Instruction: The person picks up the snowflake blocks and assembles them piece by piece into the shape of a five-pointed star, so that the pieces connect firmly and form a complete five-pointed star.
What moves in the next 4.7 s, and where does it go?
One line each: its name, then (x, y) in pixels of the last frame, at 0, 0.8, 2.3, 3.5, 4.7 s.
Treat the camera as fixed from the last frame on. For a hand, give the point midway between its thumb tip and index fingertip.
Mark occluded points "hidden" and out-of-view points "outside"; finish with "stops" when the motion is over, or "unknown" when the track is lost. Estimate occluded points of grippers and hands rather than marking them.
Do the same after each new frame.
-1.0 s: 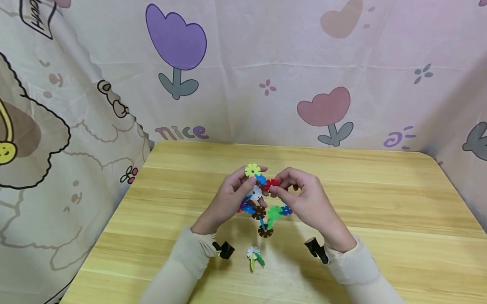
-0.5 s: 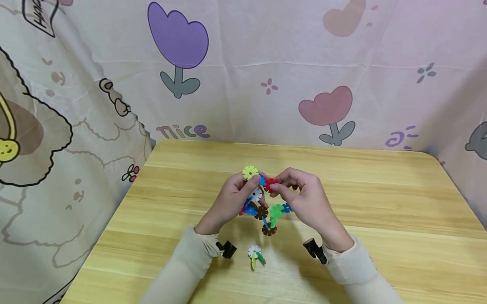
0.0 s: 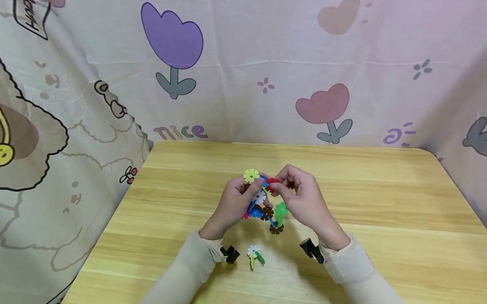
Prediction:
multicolored snowflake block star frame: (265, 203) (265, 199) (257, 198) (255, 198) (265, 208)
white, yellow and green snowflake block cluster: (255, 256) (255, 256) (250, 253) (280, 240) (284, 189)
left hand: (262, 183) (255, 183) (249, 186) (248, 188) (266, 200)
right hand: (268, 187) (273, 176) (243, 261) (278, 252) (274, 191)

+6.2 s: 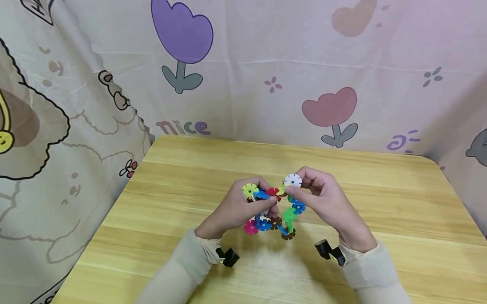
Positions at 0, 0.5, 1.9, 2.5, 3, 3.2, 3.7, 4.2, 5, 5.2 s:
white, yellow and green snowflake block cluster: (290, 185) (286, 175) (262, 179) (256, 178) (254, 179) (255, 179) (257, 180) (258, 176) stops
single green snowflake block: (269, 192) (269, 192) (269, 192) (269, 192) hidden hidden hidden (293, 183) (289, 187) (279, 188)
left hand: (271, 202) (265, 188) (265, 186) (258, 190) (255, 193) (256, 193) (259, 189) (262, 186) stops
right hand: (284, 190) (290, 172) (277, 189) (281, 181) (259, 191) (260, 191) (283, 185) (292, 186) (291, 188) (280, 194)

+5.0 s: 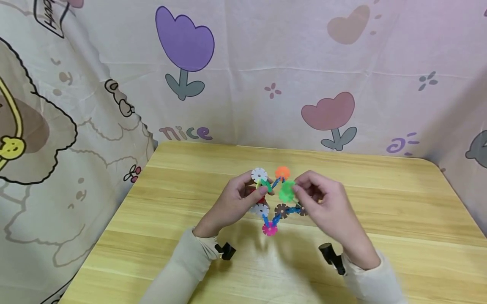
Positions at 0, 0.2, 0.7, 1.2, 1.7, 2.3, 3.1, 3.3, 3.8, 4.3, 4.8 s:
single green snowflake block: (289, 188) (279, 189) (278, 192) (277, 191) (277, 192) (281, 188) (279, 194) (280, 196) (280, 198) (277, 194) (276, 193)
left hand: (265, 186) (266, 187) (264, 188) (265, 185) (264, 179) (268, 184) (269, 184) (269, 185) (276, 199) (270, 192) (269, 193)
right hand: (290, 190) (280, 195) (278, 200) (275, 203) (274, 205) (277, 201) (299, 172) (289, 173) (278, 187) (288, 185) (286, 185)

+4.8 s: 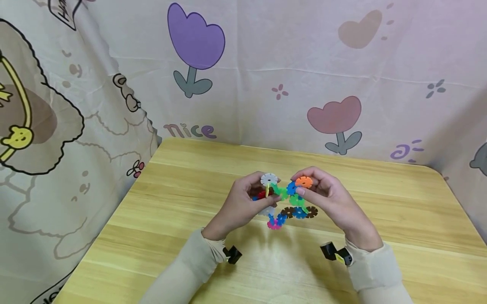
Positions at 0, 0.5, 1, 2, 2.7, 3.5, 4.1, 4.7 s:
right hand: (292, 186) (291, 191) (289, 191) (285, 191) (286, 196) (291, 190) stops

